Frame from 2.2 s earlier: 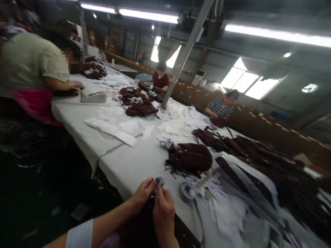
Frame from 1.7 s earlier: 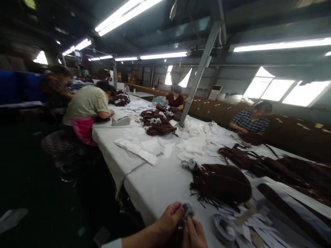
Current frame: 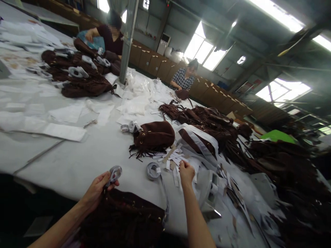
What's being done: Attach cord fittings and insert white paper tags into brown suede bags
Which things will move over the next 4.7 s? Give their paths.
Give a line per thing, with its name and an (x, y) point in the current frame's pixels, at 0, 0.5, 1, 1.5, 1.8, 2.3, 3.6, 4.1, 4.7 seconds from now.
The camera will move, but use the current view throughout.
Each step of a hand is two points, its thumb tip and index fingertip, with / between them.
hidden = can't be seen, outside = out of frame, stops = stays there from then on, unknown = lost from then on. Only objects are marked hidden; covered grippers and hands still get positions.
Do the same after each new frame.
small white and brown paper strip: hidden (180, 156) (151, 171) (124, 180) (121, 183) (118, 183) (121, 191) (120, 192) (119, 188)
right hand: (182, 160)/(179, 161) (180, 153)/(180, 156) (153, 174)/(151, 171) (130, 182)/(128, 185) (124, 181)/(122, 185) (121, 181)/(122, 184) (125, 184)/(125, 182) (125, 182)/(122, 183) (122, 184)/(119, 178)

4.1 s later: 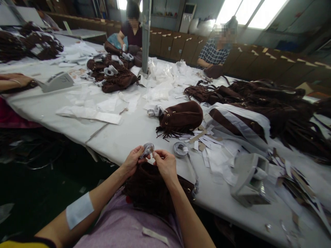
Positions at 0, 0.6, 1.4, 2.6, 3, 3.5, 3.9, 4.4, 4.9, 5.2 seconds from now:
coiled strap wrapped in white paper: (148, 149) (150, 149) (150, 149) (154, 149) (155, 147) (154, 146) (154, 146) (156, 152) (158, 156) (156, 153)
small white and brown paper strip: (151, 159) (150, 156) (149, 150) (147, 144) (150, 142) (149, 144) (146, 142) (150, 145) (157, 148) (155, 146)
left hand: (145, 146)/(147, 151) (147, 148)/(145, 151) (148, 148)/(147, 152) (153, 149)/(150, 153) (154, 147)/(152, 147) (152, 146)/(157, 148) (153, 144)/(155, 149) (155, 153)/(155, 158) (156, 160)/(159, 162) (154, 155)/(154, 159)
right hand: (154, 152)/(153, 153) (153, 153)/(150, 149) (155, 155)/(153, 155) (154, 150)/(152, 150) (154, 149)/(153, 147) (152, 148)/(152, 144) (155, 148)/(160, 147) (158, 149)/(155, 150) (157, 151)/(160, 156) (157, 144)/(158, 150)

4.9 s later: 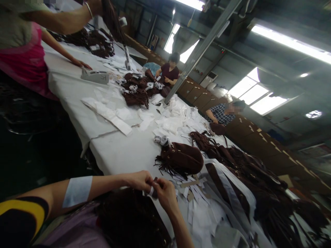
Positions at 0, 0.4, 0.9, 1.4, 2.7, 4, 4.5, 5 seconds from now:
coiled strap wrapped in white paper: (154, 189) (153, 185) (152, 179) (153, 186) (150, 174) hidden hidden (154, 174)
small white and brown paper strip: (155, 180) (155, 178) (148, 169) (150, 174) (155, 168) hidden hidden (156, 169)
left hand: (150, 193)/(152, 195) (152, 187)/(149, 191) (152, 178)/(148, 182) (152, 182)/(145, 185) (147, 171)/(146, 166) unknown
right hand: (154, 183)/(155, 190) (157, 177)/(155, 183) unknown

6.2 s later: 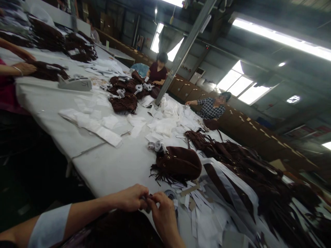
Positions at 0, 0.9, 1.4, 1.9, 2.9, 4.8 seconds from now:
coiled strap wrapped in white paper: (148, 201) (148, 207) (142, 204) (139, 202) (140, 201) hidden
small white and brown paper strip: (146, 198) (143, 200) (141, 201) (139, 196) (140, 198) hidden
left hand: (143, 206)/(147, 205) (144, 210)/(143, 216) (142, 203)/(140, 209) (142, 195)/(137, 201) (142, 197)/(136, 204) unknown
right hand: (152, 198)/(150, 204) (152, 207)/(150, 212) (148, 199)/(146, 205) (144, 200)/(138, 200) (144, 202)/(143, 194) outside

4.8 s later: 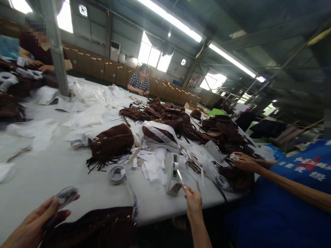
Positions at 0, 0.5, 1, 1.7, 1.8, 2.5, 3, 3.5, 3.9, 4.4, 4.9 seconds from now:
coiled strap wrapped in white paper: hidden (70, 191) (64, 190) (50, 195) (51, 195) (58, 194) (56, 196) (58, 195) (52, 196) (52, 197) (60, 192)
small white and brown paper strip: hidden (64, 194) (58, 193) (45, 201) (45, 201) (54, 196) (52, 198) (53, 199) (47, 200) (48, 199) (57, 195)
piece of clear tape: (179, 176) (176, 186) (143, 189) (51, 199) (51, 202) (58, 200) hidden hidden hidden hidden hidden
right hand: (183, 184)/(181, 186) (176, 188)/(174, 193) unknown

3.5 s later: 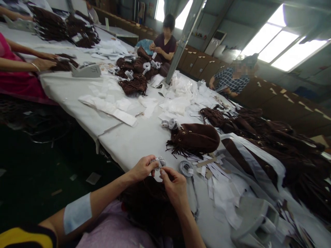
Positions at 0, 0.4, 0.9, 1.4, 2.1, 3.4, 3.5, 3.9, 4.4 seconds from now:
left hand: (161, 162)/(158, 165) (160, 161)/(157, 165) (159, 160)/(157, 164) (159, 159)/(158, 163) (158, 157)/(158, 161) (157, 157)/(158, 161) (157, 157)/(158, 162) (154, 161)/(158, 165) (153, 160)/(156, 162)
right hand: (162, 170)/(159, 171) (159, 174)/(155, 172) (161, 170)/(159, 168) (167, 167)/(166, 165) (158, 160)/(160, 161) (159, 162)/(155, 164) (159, 162)/(155, 165) (158, 165)/(156, 167) (160, 165)/(158, 164)

